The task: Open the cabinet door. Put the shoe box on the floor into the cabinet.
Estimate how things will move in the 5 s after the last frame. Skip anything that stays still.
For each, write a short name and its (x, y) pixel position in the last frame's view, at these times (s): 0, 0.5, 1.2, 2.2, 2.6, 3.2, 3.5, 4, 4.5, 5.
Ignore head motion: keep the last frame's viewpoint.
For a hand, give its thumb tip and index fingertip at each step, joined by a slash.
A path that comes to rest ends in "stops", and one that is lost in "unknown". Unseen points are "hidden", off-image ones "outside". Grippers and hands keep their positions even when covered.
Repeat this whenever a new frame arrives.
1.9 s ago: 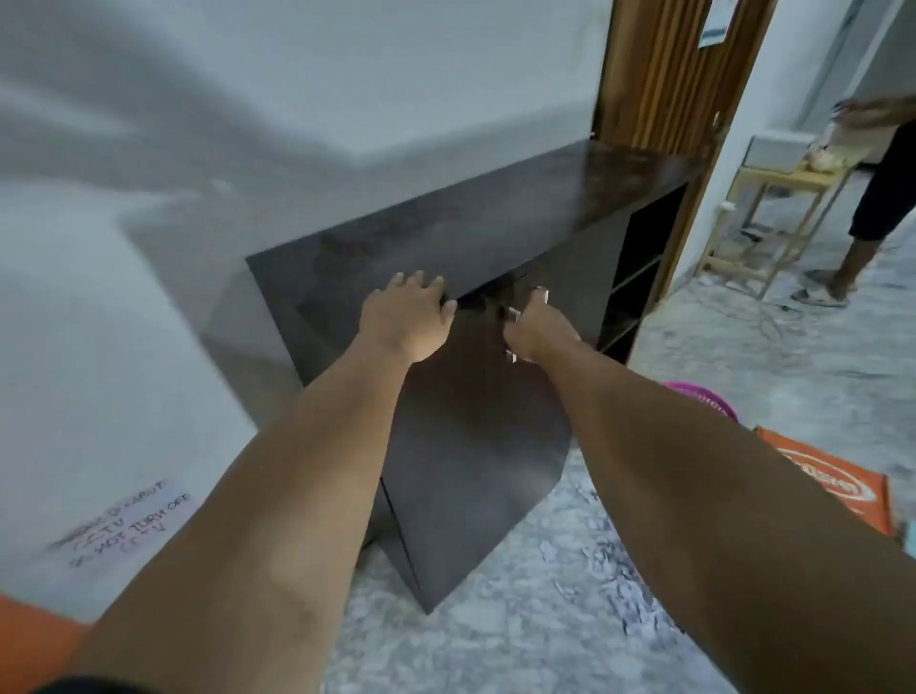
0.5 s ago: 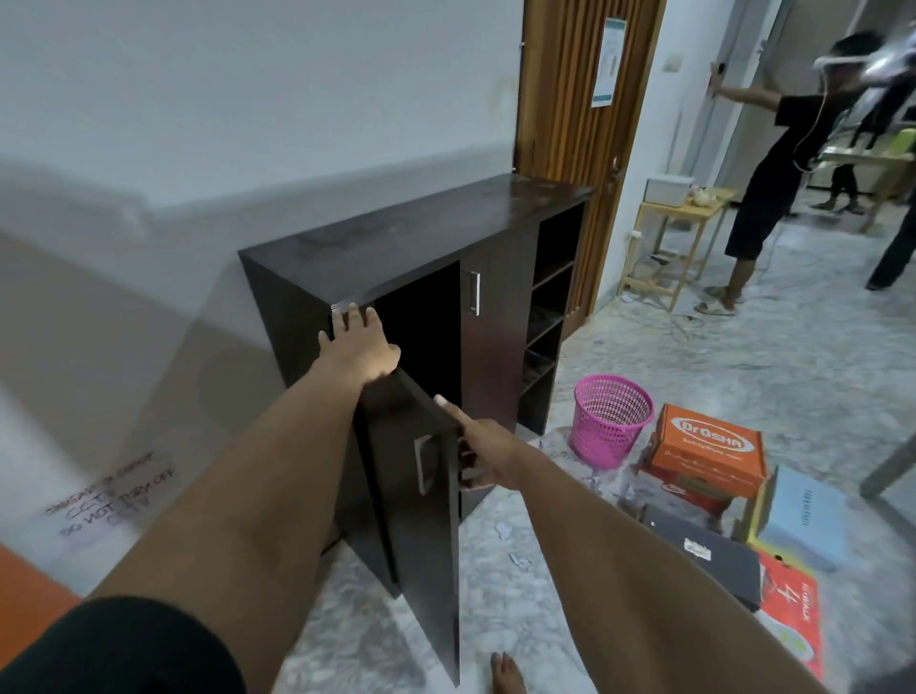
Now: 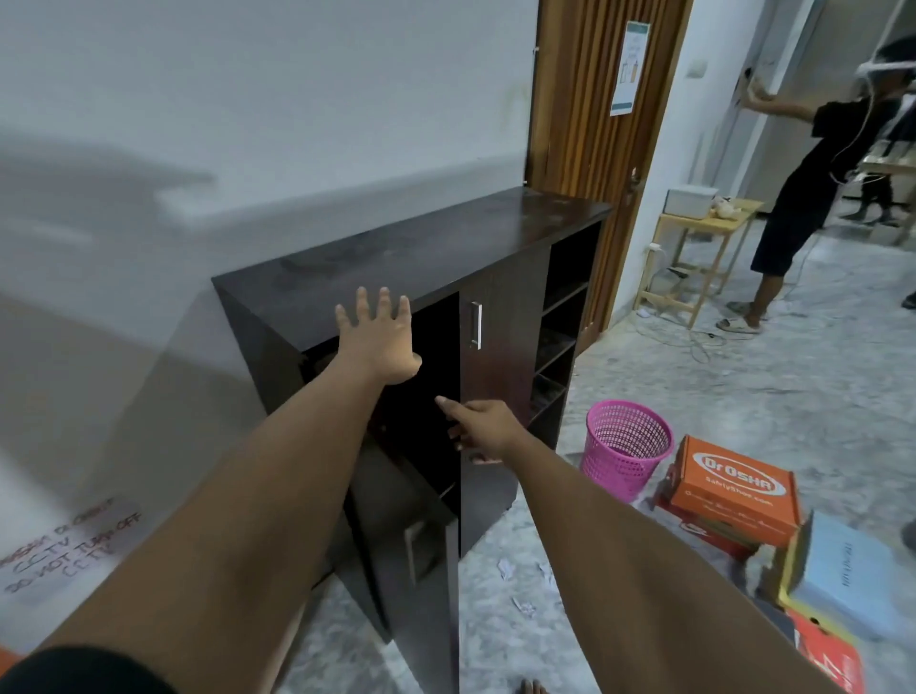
dark brown cabinet door: (499, 365) (509, 336) (536, 353) (593, 362) (595, 354) (599, 363) (532, 495) stops
dark navy Onitsuka Tiger shoe box: (773, 618) (773, 618) (773, 618) (773, 618) (773, 618) (773, 618) (773, 618) (773, 618) (737, 585) (718, 617)
left hand: (419, 354)/(403, 294) (460, 276)/(447, 262) (489, 282)/(486, 252) (505, 282)/(491, 246) (497, 285)/(494, 254) (535, 324)/(526, 286) (603, 380)/(593, 365) (681, 503)/(666, 493) (703, 577)/(684, 566) (678, 589)/(670, 585)
right hand: (437, 400)/(447, 430) (462, 323)/(469, 318) (504, 329)/(529, 340) (637, 319)/(696, 303) (632, 312)/(692, 300) (646, 358)/(693, 354) (696, 436)/(722, 437) (814, 564)/(820, 573) (789, 599)/(807, 612) (768, 624)/(785, 648)

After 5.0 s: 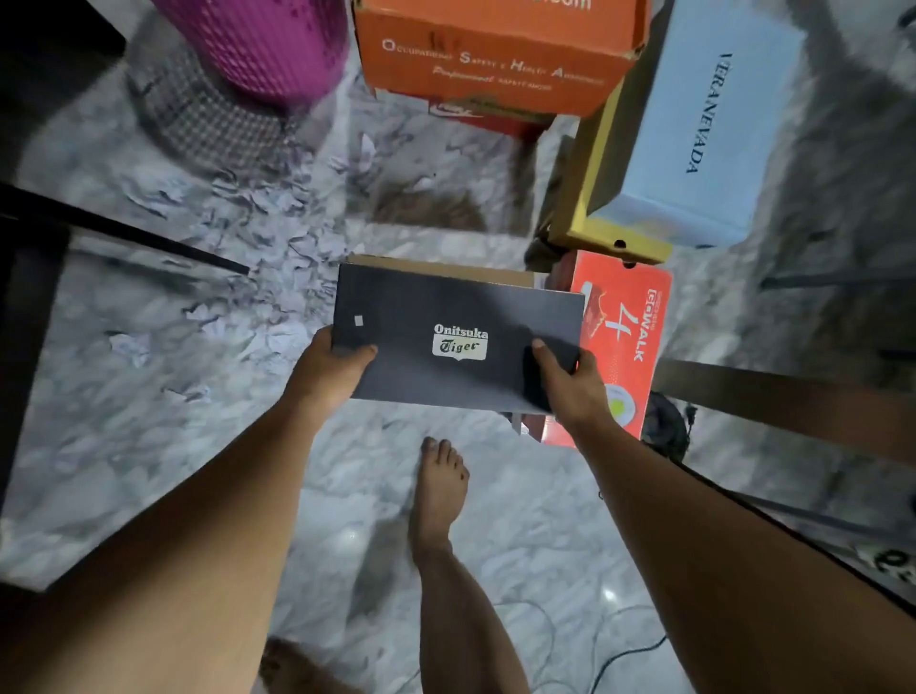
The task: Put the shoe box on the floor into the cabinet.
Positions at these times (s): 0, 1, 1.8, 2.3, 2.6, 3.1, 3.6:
dark navy Onitsuka Tiger shoe box: (458, 342) outside outside outside outside stops
tan cardboard shoe box: (444, 269) (444, 269) (444, 269) (444, 269) (444, 269) (444, 269) (440, 311)
left hand: (371, 346)/(362, 331) outside outside outside outside (83, 488)/(92, 468) (364, 354)/(316, 320)
right hand: (536, 342)/(562, 347) (14, 518)/(65, 436) outside outside outside (189, 406)/(229, 376) (515, 347)/(539, 338)

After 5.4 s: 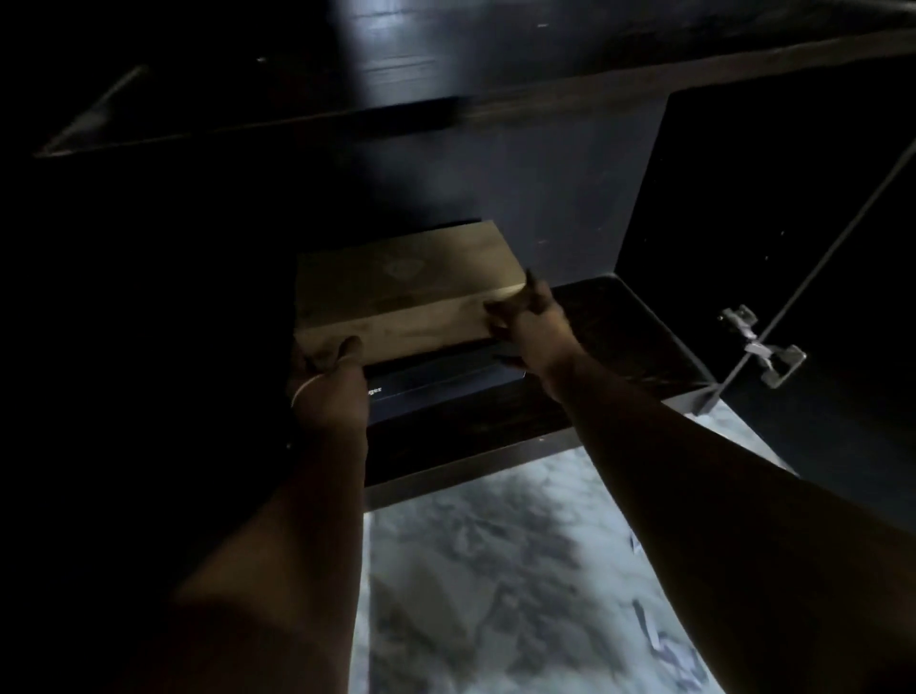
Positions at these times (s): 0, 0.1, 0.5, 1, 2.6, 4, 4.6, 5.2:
tan cardboard shoe box: (408, 291) (402, 290) (447, 320) stops
black patterned Foamies shoe box: hidden hidden hidden hidden outside (374, 260) (386, 226) (381, 225)
right hand: (482, 304)/(510, 276) (469, 307)/(498, 275) (541, 364)/(560, 347) outside outside (513, 247)/(544, 200) (519, 223)/(544, 215) (490, 258)/(512, 226)

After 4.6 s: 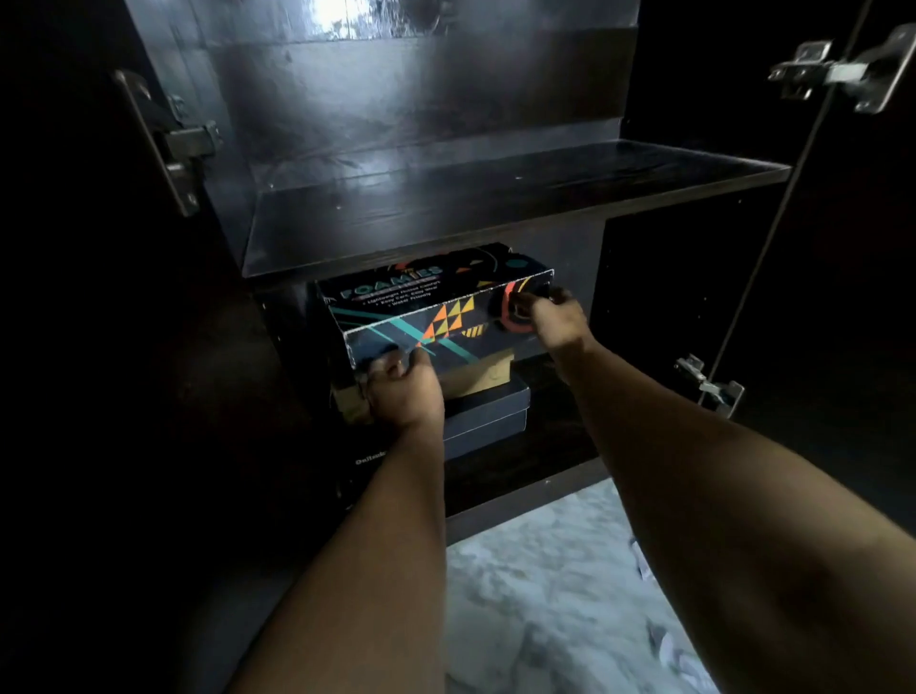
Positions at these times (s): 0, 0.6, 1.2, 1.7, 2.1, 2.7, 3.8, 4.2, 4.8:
black patterned Foamies shoe box: (437, 308) (427, 306) (411, 315) hidden hidden hidden (401, 322) stops
red GoWalk 4 shoe box: hidden hidden hidden hidden hidden hidden outside (701, 450) (632, 390)
left hand: (417, 353)/(411, 357) (421, 359)/(407, 355) (470, 390)/(452, 379) (812, 565)/(811, 564) outside unknown
right hand: (515, 302)/(531, 295) (496, 328)/(508, 304) (510, 317)/(545, 304) (893, 615)/(909, 619) unknown

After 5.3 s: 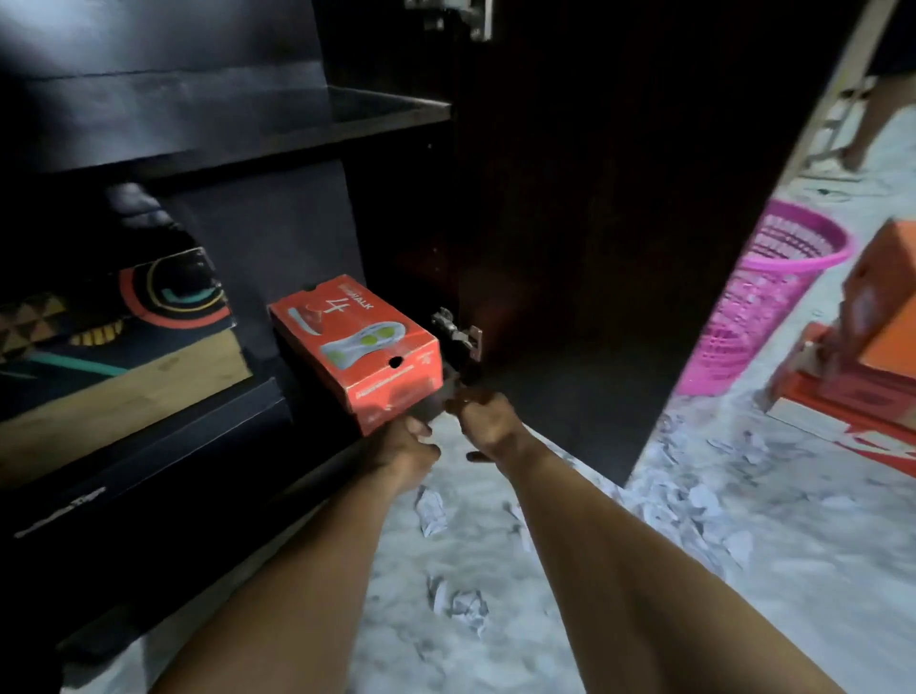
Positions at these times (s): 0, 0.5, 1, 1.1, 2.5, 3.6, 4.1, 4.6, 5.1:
white Skechers shoe box: outside outside outside outside (413, 366) (332, 281) (344, 285) stops
orange Dr Osha shoe box: (880, 301) (880, 301) (880, 301) (880, 301) (880, 301) (880, 301) (880, 301) (880, 301) outside
left hand: (435, 455)/(430, 442) (871, 641)/(847, 613) outside outside (385, 393)/(390, 397) (359, 350)/(287, 291) (536, 528)/(519, 536) (878, 531)/(860, 513) outside/(905, 292)
right hand: (446, 403)/(447, 401) outside outside outside (508, 394)/(498, 368) (391, 332)/(398, 263) (577, 469)/(569, 457) outside outside

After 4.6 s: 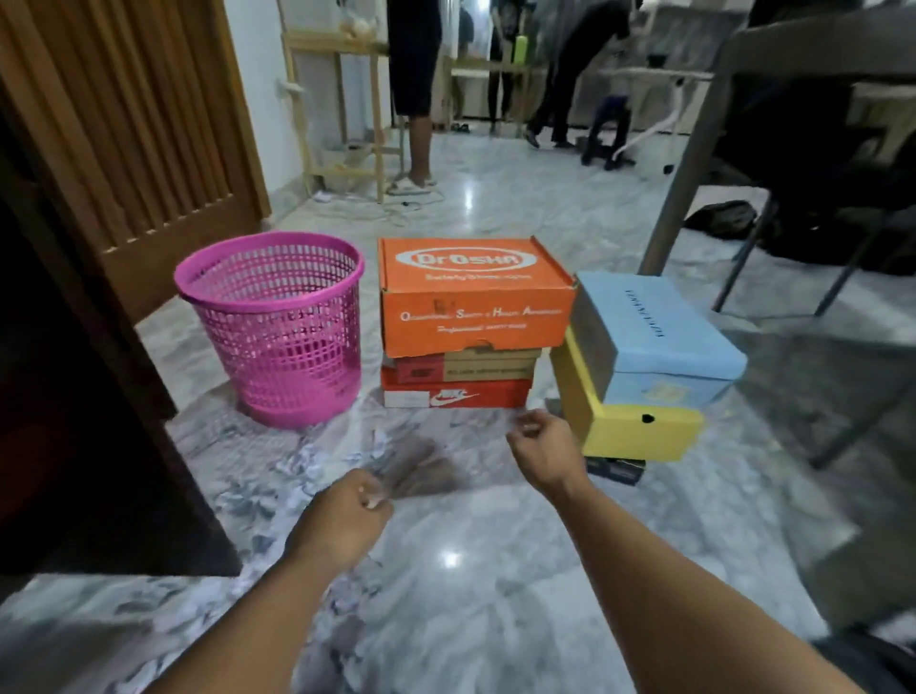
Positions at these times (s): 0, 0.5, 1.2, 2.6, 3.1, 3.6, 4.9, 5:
orange Dr Osha shoe box: (472, 291) (470, 286) (495, 267) hidden hidden hidden hidden hidden
brown and red Skechers Performance shoe box: (462, 366) (462, 366) (462, 366) (462, 366) (462, 366) (462, 366) (460, 333) (457, 359)
left hand: (392, 502)/(383, 493) (413, 272)/(386, 298) (406, 310)/(394, 315) unknown
right hand: (509, 434)/(511, 426) (554, 265)/(576, 270) (613, 301)/(613, 309) unknown

